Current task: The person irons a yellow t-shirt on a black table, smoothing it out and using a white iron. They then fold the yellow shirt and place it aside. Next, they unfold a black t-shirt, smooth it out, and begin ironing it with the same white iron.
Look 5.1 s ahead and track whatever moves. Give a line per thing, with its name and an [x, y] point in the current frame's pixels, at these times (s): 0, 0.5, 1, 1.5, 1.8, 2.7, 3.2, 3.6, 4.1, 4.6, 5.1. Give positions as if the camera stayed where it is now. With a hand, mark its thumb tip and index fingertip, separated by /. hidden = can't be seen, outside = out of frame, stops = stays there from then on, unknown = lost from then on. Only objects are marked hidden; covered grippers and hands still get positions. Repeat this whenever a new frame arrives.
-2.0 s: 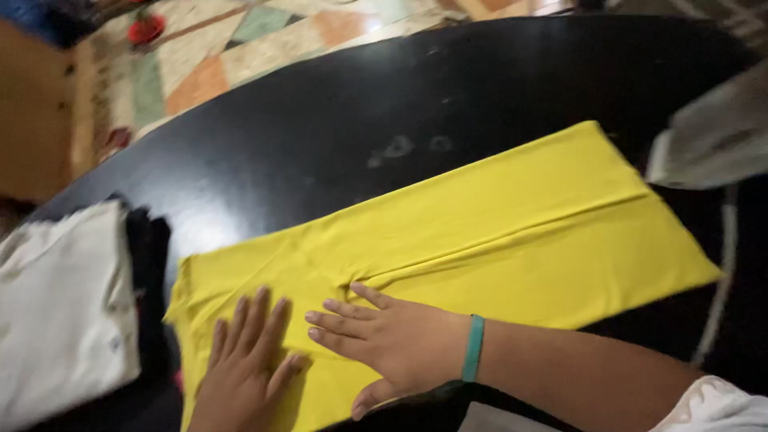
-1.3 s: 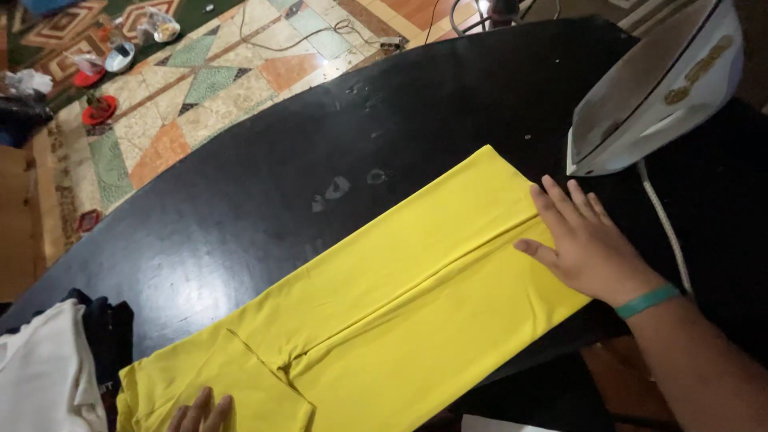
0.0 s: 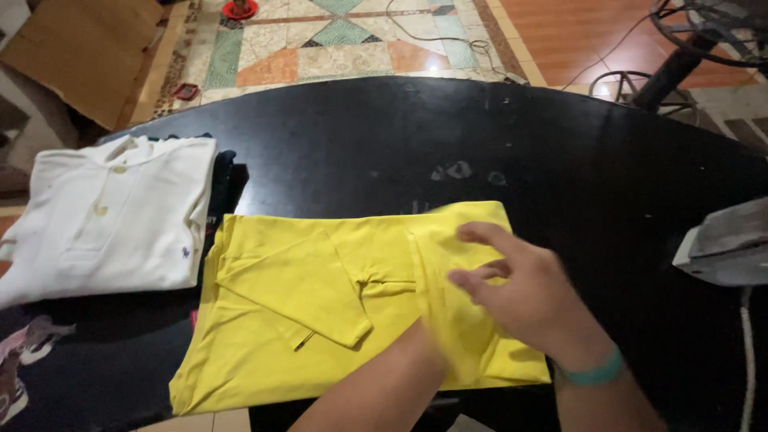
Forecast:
yellow t-shirt: [360, 302] [354, 299] [352, 301] [368, 296] [366, 295] [371, 300] [358, 306] [429, 294] [380, 295] [346, 280] [350, 288]
left hand: [421, 236]/[473, 225] [397, 236]/[439, 220] [360, 238]/[382, 216] [417, 295]/[411, 281] [423, 349]/[403, 326] [441, 343]/[434, 296] [452, 355]/[450, 302] [327, 302]/[337, 286] [302, 216]/[330, 242] [301, 233]/[306, 205] [308, 224]/[311, 200]
right hand: [467, 270]/[464, 232] [468, 338]/[466, 281] [465, 396]/[441, 320] [480, 391]/[454, 362] [483, 380]/[474, 369] [512, 300]/[518, 263] [511, 286]/[518, 283] [574, 252]/[583, 244] [403, 229]/[408, 214] [261, 337]/[261, 311] [305, 421]/[270, 380]

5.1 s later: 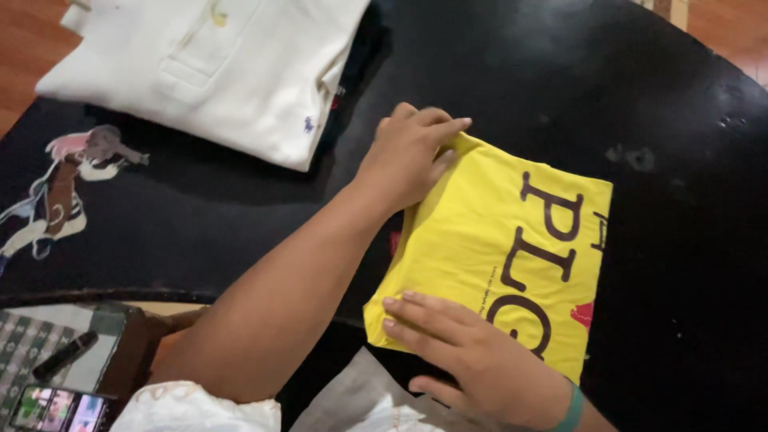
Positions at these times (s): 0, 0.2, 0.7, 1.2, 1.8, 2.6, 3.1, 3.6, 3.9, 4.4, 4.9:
yellow t-shirt: [498, 258] [504, 259] [517, 266] [589, 282] [566, 275] [589, 263] [566, 230] [568, 222] [561, 228] [549, 229] [535, 225]
white and lilac iron: outside outside outside outside outside outside outside outside outside outside [642, 197]
left hand: [454, 151]/[467, 122] [450, 151]/[463, 123] [449, 155]/[478, 135] [487, 313]/[471, 304] [583, 235]/[606, 177] [589, 286]/[630, 238] [593, 239]/[615, 196] [617, 337]/[646, 303] [614, 330]/[638, 297] [577, 310]/[600, 304] [575, 309]/[588, 304]
right hand: [406, 383]/[381, 325] [411, 400]/[377, 339] [445, 367]/[414, 341] [675, 362]/[643, 330] [580, 252]/[636, 205] [762, 247]/outside outside outside outside outside [645, 187]/[653, 134]

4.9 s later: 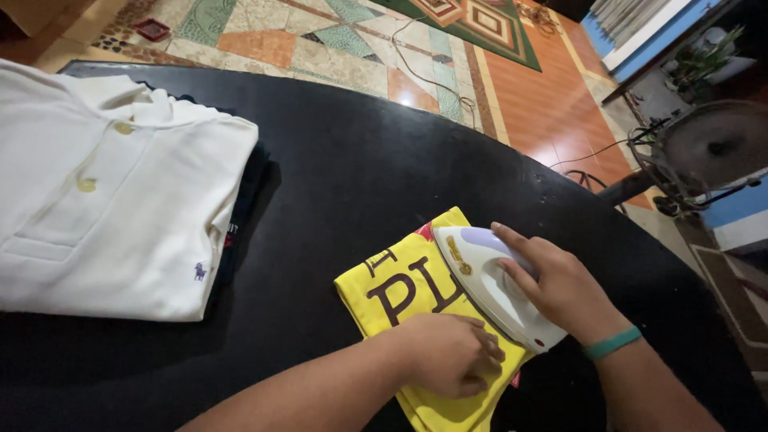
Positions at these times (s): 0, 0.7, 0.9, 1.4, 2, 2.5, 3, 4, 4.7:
yellow t-shirt: [432, 312] [439, 315] [441, 311] [446, 314] [445, 311] [451, 317] [445, 320] [446, 330] [451, 331]
white and lilac iron: [498, 282] [495, 246] [508, 250] [524, 299] [513, 266] [512, 252] [536, 292] [510, 300] [527, 284]
left hand: [483, 388]/[493, 377] [481, 393]/[498, 377] [480, 393]/[493, 379] [490, 397]/[506, 403] [490, 402]/[502, 407] [494, 407]/[504, 408] [499, 402]/[507, 404] [398, 263]/[394, 248] [386, 268]/[377, 256]
right hand: [502, 266]/[495, 223] [497, 217]/[496, 190] [511, 218]/[516, 190] [520, 283]/[513, 241] [505, 249]/[502, 213] [505, 232]/[503, 198] [519, 280]/[515, 238] [515, 265]/[495, 233] [516, 248]/[506, 221]

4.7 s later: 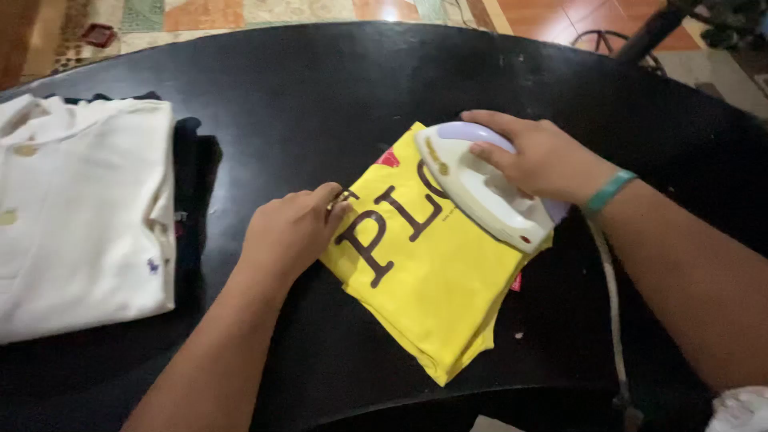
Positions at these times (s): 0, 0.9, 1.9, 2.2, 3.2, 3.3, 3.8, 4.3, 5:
yellow t-shirt: [432, 252] [406, 262] [421, 247] [419, 242] [415, 252] [415, 249] [419, 256] [429, 253] [425, 251]
white and lilac iron: [486, 182] [418, 257] [414, 282] [427, 320] [491, 263] [483, 261] [446, 227] [469, 198] [494, 205]
left hand: [346, 207]/[338, 198] [303, 234]/[315, 223] [297, 234]/[300, 217] [297, 233]/[298, 218] [320, 203]/[323, 200] [319, 204]/[324, 199] [333, 212]/[336, 188] [334, 213]/[341, 191] [334, 212]/[342, 192]
right hand: [474, 146]/[463, 117] [406, 250]/[375, 199] [403, 281]/[373, 226] [430, 330]/[386, 278] [486, 249]/[464, 198] [476, 244]/[451, 195] [435, 201]/[425, 156] [462, 163]/[459, 129] [488, 173]/[469, 139]

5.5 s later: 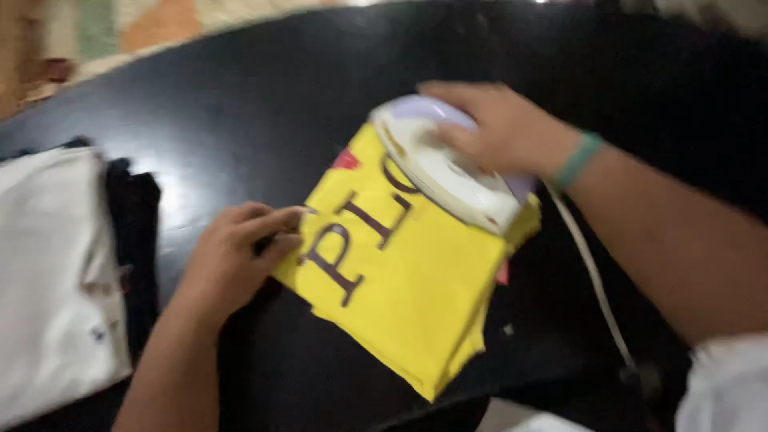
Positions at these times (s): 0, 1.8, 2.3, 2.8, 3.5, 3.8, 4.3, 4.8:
yellow t-shirt: [402, 254] [414, 264] [436, 292] [464, 327] outside [516, 333] [442, 269] [381, 245]
white and lilac iron: [450, 162] [728, 135] [740, 147] [737, 155] stops
left hand: [297, 239]/[302, 218] [421, 364]/[423, 297] unknown
right hand: [432, 135]/[424, 94] [737, 157]/[760, 112] [744, 165]/[743, 140] outside [567, 243]/[531, 227] [571, 279]/[546, 249] [452, 187]/[440, 198] [383, 124]/[369, 110]

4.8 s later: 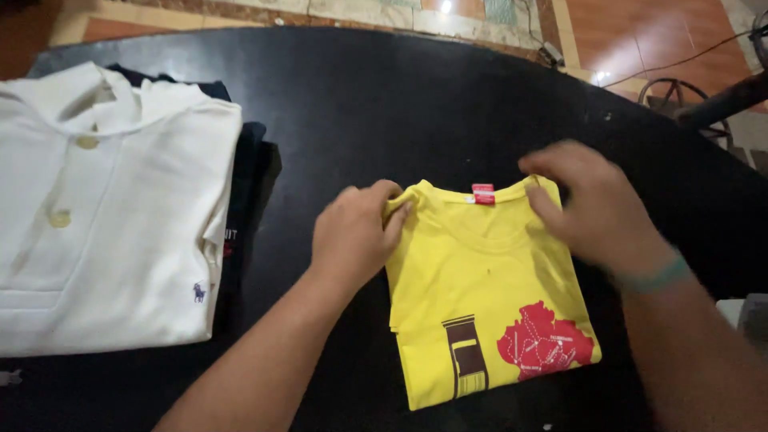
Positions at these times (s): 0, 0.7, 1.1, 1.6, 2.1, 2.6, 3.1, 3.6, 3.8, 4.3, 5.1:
yellow t-shirt: [486, 294] [493, 289] [496, 288] [513, 285] [498, 290] [528, 341] [488, 323] [472, 311] [470, 312] [468, 320] [477, 321]
white and lilac iron: [746, 322] [746, 322] [746, 322] [746, 322] [746, 322] [746, 322] outside [648, 312] [595, 306] [571, 279] [562, 235]
left hand: [407, 209]/[396, 203] [396, 200]/[391, 199] [397, 198]/[385, 197] [461, 265]/[496, 240] [486, 322]/[502, 267] outside/[607, 376] [568, 420]/[568, 371] [538, 400]/[560, 372] [532, 398]/[557, 383] [536, 398]/[529, 396] [540, 405]/[549, 393]
right hand: [533, 187]/[523, 168] [470, 384]/[474, 304] [501, 354]/[490, 305] [485, 325]/[477, 280] [523, 269]/[553, 224] outside outside [674, 309]/[698, 305] [605, 298]/[627, 282] [586, 272]/[595, 218] [577, 221]/[586, 171]

